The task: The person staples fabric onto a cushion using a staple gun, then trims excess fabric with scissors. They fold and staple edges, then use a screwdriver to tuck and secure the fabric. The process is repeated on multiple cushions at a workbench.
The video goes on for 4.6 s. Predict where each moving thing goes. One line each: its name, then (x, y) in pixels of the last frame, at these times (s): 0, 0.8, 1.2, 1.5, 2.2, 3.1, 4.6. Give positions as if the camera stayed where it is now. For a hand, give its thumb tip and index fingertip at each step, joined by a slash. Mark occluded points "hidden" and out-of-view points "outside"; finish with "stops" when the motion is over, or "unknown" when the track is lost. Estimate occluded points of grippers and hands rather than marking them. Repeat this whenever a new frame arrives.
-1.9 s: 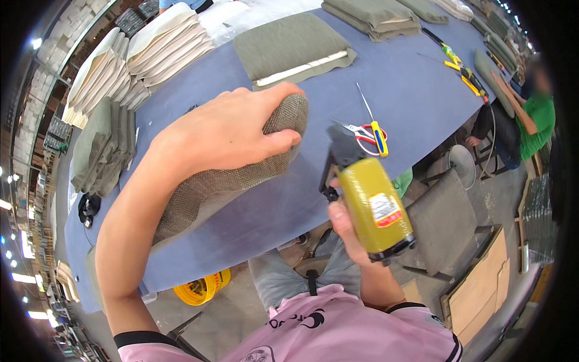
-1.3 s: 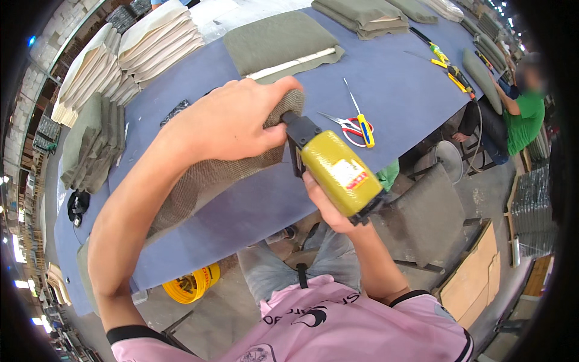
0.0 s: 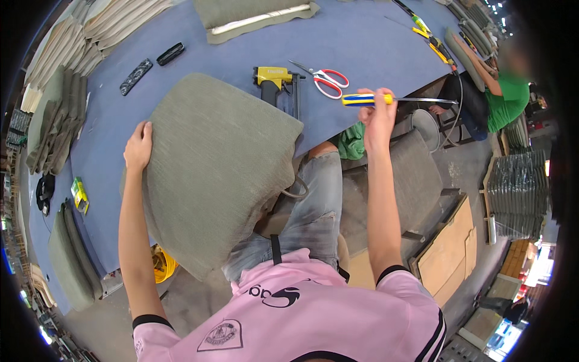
grey-green fabric-covered cushion: (217, 167) (210, 170) (201, 177) (191, 180) (221, 163) (198, 162) (185, 159)
yellow and blue handled screwdriver: (387, 99) (358, 97) (342, 101) (354, 115) (354, 114) (304, 81) (325, 82)
left hand: (148, 124)/(144, 123) (142, 123)/(140, 123) (136, 128)/(133, 129) (133, 129)/(133, 134) (150, 115)/(146, 117) (221, 239)/(180, 233) (195, 220)/(177, 205)
right hand: (377, 90)/(374, 88) (355, 96)/(350, 98) (355, 104)/(346, 105) (359, 124)/(348, 122) (351, 111)/(352, 109) (313, 96)/(313, 95) (261, 205)/(262, 213)

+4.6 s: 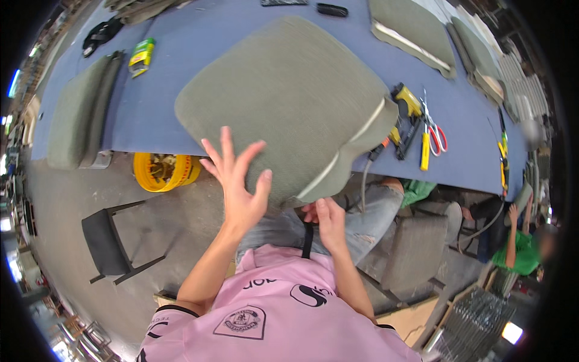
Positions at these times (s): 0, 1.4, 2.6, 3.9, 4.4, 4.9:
grey-green fabric-covered cushion: (288, 109) (274, 82) (275, 94) (273, 100) (277, 84) (270, 88)
yellow and black pneumatic staple gun: (404, 118) (404, 118) (322, 189) (309, 194) (312, 179) (398, 129)
left hand: (262, 171)/(255, 145) (284, 158)/(285, 152) (271, 150)/(275, 147) (269, 160)/(276, 152) (271, 154)/(270, 152) (297, 150)/(294, 144)
right hand: (320, 198)/(311, 204) (295, 155)/(302, 171) (314, 204)/(325, 186) (301, 204)/(308, 177) (311, 190)/(326, 171) (369, 151)/(385, 141)

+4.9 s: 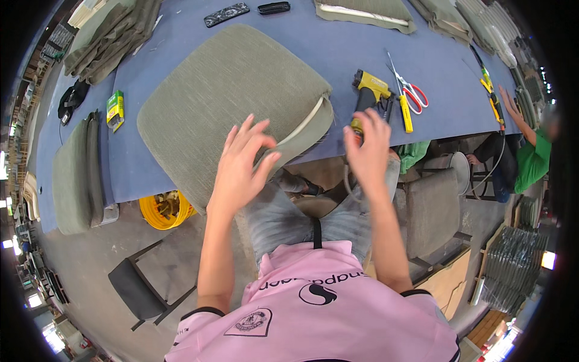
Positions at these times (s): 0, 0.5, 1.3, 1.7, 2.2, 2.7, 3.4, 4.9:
yellow and black pneumatic staple gun: (371, 100) (367, 105) (369, 99) (388, 107) (314, 174) (314, 174) (344, 194) (342, 167)
left hand: (274, 154)/(270, 149) (290, 140)/(289, 121) (296, 137)/(287, 140) (290, 132)/(285, 130) (284, 132)/(285, 123) (284, 136)/(281, 134) (283, 147)/(277, 143) (318, 113)/(315, 112)
right hand: (348, 131)/(360, 116) (301, 126)/(299, 144) (351, 97)/(377, 90) (378, 117)/(397, 98) (311, 195)/(318, 164) (308, 191)/(313, 169) (326, 199)/(336, 177) (332, 186)/(335, 160)

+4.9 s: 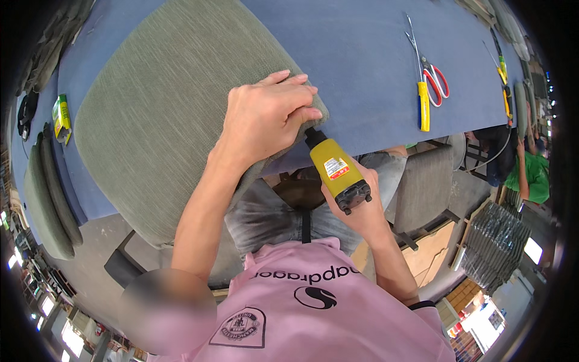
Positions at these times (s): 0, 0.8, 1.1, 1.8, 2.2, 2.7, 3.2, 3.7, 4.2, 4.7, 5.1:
grey-green fabric-covered cushion: (188, 113) (183, 120) (182, 118) (178, 120) (175, 123) (176, 129) (176, 121) (178, 133) (176, 129) (174, 131) (174, 121)
yellow and black pneumatic staple gun: (337, 169) (331, 157) (331, 162) (332, 160) (330, 154) (330, 160) (328, 160) (324, 166) (324, 170) (315, 175) (317, 171)
left hand: (309, 106)/(304, 104) (301, 112)/(271, 116) (304, 115)/(276, 120) (286, 121)/(274, 120) (287, 125)/(269, 125) (281, 125)/(260, 128) (277, 133)/(263, 131) (274, 131)/(256, 134) (267, 134)/(249, 139) (269, 136)/(249, 142) (284, 112)/(261, 117)
right hand: (323, 196)/(329, 165) (316, 183)/(325, 152) (317, 186)/(325, 158) (315, 182)/(323, 160) (313, 177)/(320, 162) (312, 183)/(318, 163) (308, 181)/(315, 167) (304, 187)/(309, 172) (304, 188)/(309, 172) (300, 194)/(303, 175) (301, 191)/(307, 179)

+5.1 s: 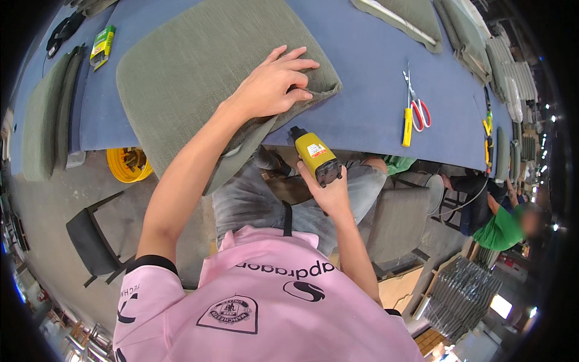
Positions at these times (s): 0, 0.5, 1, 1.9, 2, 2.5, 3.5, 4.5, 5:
grey-green fabric-covered cushion: (219, 77) (218, 81) (217, 88) (216, 87) (219, 85) (217, 78) (215, 89) (213, 83) (217, 82)
yellow and black pneumatic staple gun: (316, 155) (319, 143) (319, 145) (315, 155) (317, 150) (308, 150) (305, 154) (298, 157) (284, 160)
left hand: (303, 100)/(285, 99) (290, 104)/(273, 99) (296, 106)/(281, 103) (285, 109)/(276, 107) (288, 107)/(277, 103) (276, 114)/(265, 111) (272, 119)/(261, 116) (257, 120)/(246, 118) (259, 121)/(246, 119)
right hand: (298, 168)/(305, 161) (303, 155)/(309, 147) (302, 161)/(310, 148) (296, 171)/(304, 154) (297, 167)/(306, 151) (293, 168)/(300, 151) (287, 169)/(293, 158) (279, 174)/(286, 159) (272, 180)/(278, 161)

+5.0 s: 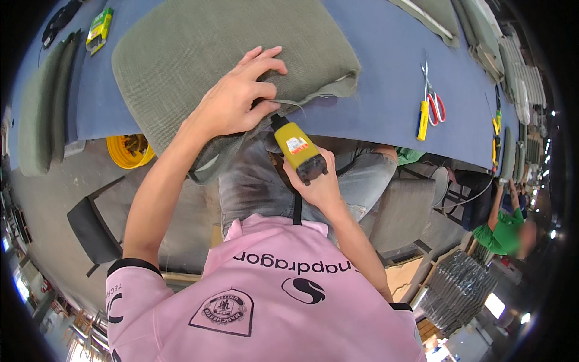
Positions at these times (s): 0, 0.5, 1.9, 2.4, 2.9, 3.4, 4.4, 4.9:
grey-green fabric-covered cushion: (226, 63) (237, 57) (230, 59) (230, 62) (228, 57) (226, 62) (231, 63) (241, 56)
yellow and black pneumatic staple gun: (298, 148) (326, 148) (299, 150) (295, 158) (294, 159) (290, 158) (287, 170) (325, 173)
left hand: (272, 106)/(258, 103) (276, 110)/(261, 104) (275, 109)/(262, 106) (261, 118)/(247, 120) (256, 122)/(242, 119) (255, 121)/(244, 122) (251, 121)/(237, 120) (265, 128)/(247, 120)
right hand: (284, 168)/(291, 148) (301, 168)/(309, 146) (287, 170)/(294, 152) (284, 177)/(290, 156) (282, 177)/(285, 162) (274, 178)/(279, 160) (280, 184)/(286, 167) (312, 184)/(319, 157)

